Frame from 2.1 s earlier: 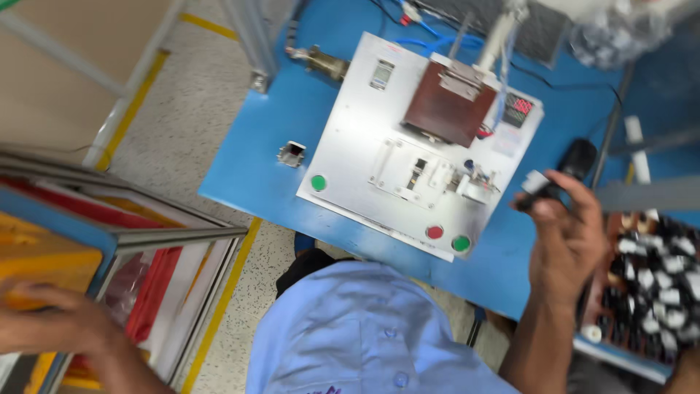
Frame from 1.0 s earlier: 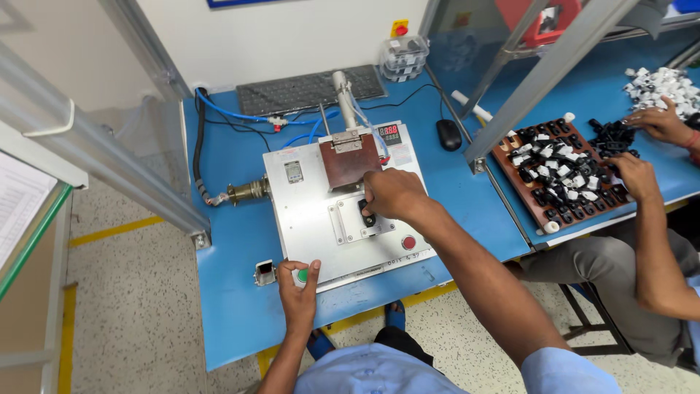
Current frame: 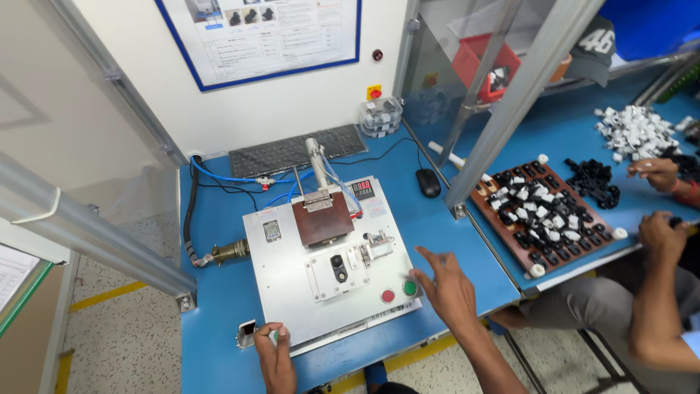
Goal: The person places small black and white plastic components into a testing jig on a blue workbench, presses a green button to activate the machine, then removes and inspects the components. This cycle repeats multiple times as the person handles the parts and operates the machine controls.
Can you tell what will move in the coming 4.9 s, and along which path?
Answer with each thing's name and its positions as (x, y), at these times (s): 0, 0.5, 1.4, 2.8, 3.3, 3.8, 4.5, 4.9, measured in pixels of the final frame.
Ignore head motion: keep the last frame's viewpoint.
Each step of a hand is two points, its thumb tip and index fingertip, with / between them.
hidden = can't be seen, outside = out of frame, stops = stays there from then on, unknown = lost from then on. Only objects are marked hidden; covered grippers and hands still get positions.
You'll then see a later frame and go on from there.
black and white plastic component: (339, 268) (339, 268) (339, 268) (344, 275) (348, 272) (355, 276) stops
left hand: (281, 329)/(279, 327) (286, 341)/(280, 336) (298, 309)/(280, 301) (348, 272)/(323, 247) (346, 267)/(345, 262) (302, 347)/(284, 327) (303, 339)/(287, 331) (361, 283)/(346, 267)
right hand: (410, 274)/(411, 256) (414, 289)/(410, 288) (405, 302)/(408, 286) (406, 301)/(412, 286) (408, 299)/(415, 283) (425, 290)/(418, 289) (422, 292)/(420, 293) (406, 297)/(419, 288)

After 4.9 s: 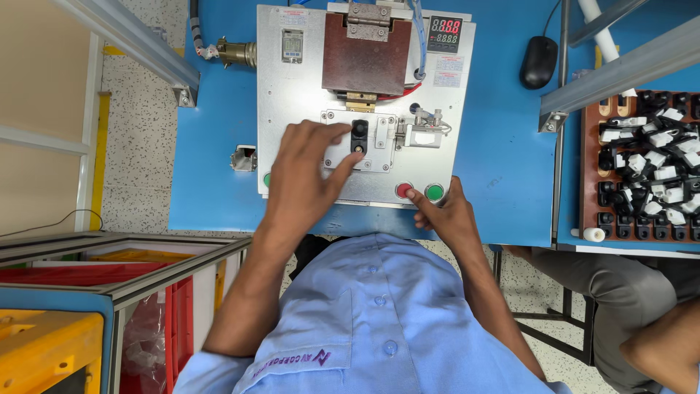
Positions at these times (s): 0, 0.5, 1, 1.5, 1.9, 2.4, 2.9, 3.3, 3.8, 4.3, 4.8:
black and white plastic component: (359, 137) (353, 131) (368, 143) (379, 152) (377, 156) (361, 162) (350, 177) (165, 183) hidden hidden hidden
black and white plastic component: hidden hidden hidden hidden hidden hidden hidden hidden hidden (613, 115) outside
left hand: (355, 159)/(342, 129) (382, 130)/(356, 116) (376, 170)/(355, 144) (394, 179)/(371, 158) (392, 181)/(370, 159) (340, 158)/(361, 129) (366, 205)/(343, 173) (187, 206)/(140, 198) (111, 227)/(83, 226) (259, 166)/(250, 160) (276, 156)/(264, 160)
right hand: (408, 191)/(431, 186) (405, 195)/(433, 187) (405, 200)/(426, 184) (407, 196)/(428, 184) (399, 193)/(438, 193) (407, 200)/(427, 186) (408, 197)/(427, 183) (411, 196)/(431, 183) (411, 200)/(422, 184) (613, 126)/(621, 110) (650, 96)/outside

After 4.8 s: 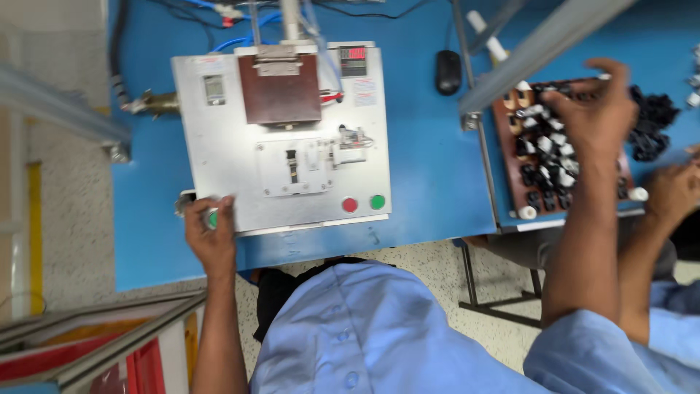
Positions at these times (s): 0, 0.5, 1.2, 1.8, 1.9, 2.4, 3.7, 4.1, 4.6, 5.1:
black and white plastic component: (591, 84) (300, 158) (310, 150) (289, 158) (285, 165) (295, 162) stops
left hand: (228, 198)/(216, 203) (233, 197)/(219, 208) (228, 206)/(221, 204) (230, 208)/(214, 214) (229, 211)/(214, 216) (218, 217)/(222, 211) (284, 179)/(274, 151) (287, 153)/(272, 140) (290, 150)/(287, 132) (277, 189)/(271, 166)
right hand: (546, 100)/(579, 76) (289, 162)/(280, 141) (296, 157)/(313, 144) (286, 168)/(298, 158) (286, 181)/(296, 173) (377, 193)/(392, 165) (363, 209)/(379, 189) stops

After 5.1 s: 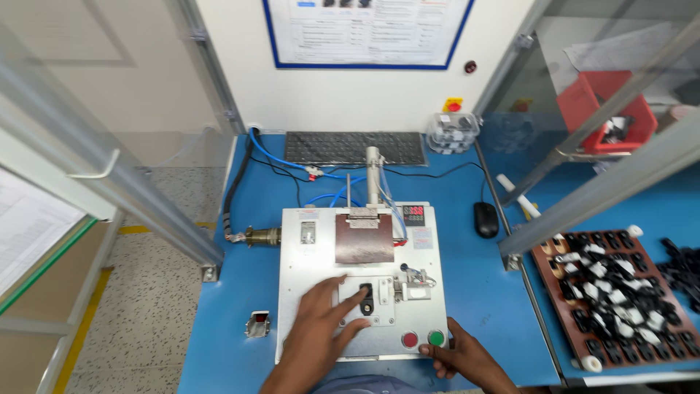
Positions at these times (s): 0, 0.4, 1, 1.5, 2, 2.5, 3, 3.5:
black and white plastic component: (366, 299) (366, 297) (366, 297) (366, 297) (365, 300) (383, 303) stops
left hand: (355, 321)/(351, 299) (292, 343)/(272, 317) (292, 344)/(267, 317) (331, 311)/(321, 292) (377, 303)/(363, 284) (381, 315)/(375, 298) stops
right hand: (423, 347)/(433, 326) (431, 326)/(429, 322) (438, 332)/(430, 322) (411, 341)/(430, 331) (404, 347)/(438, 346) (411, 360)/(439, 336) (410, 359)/(440, 338) (407, 350)/(440, 343)

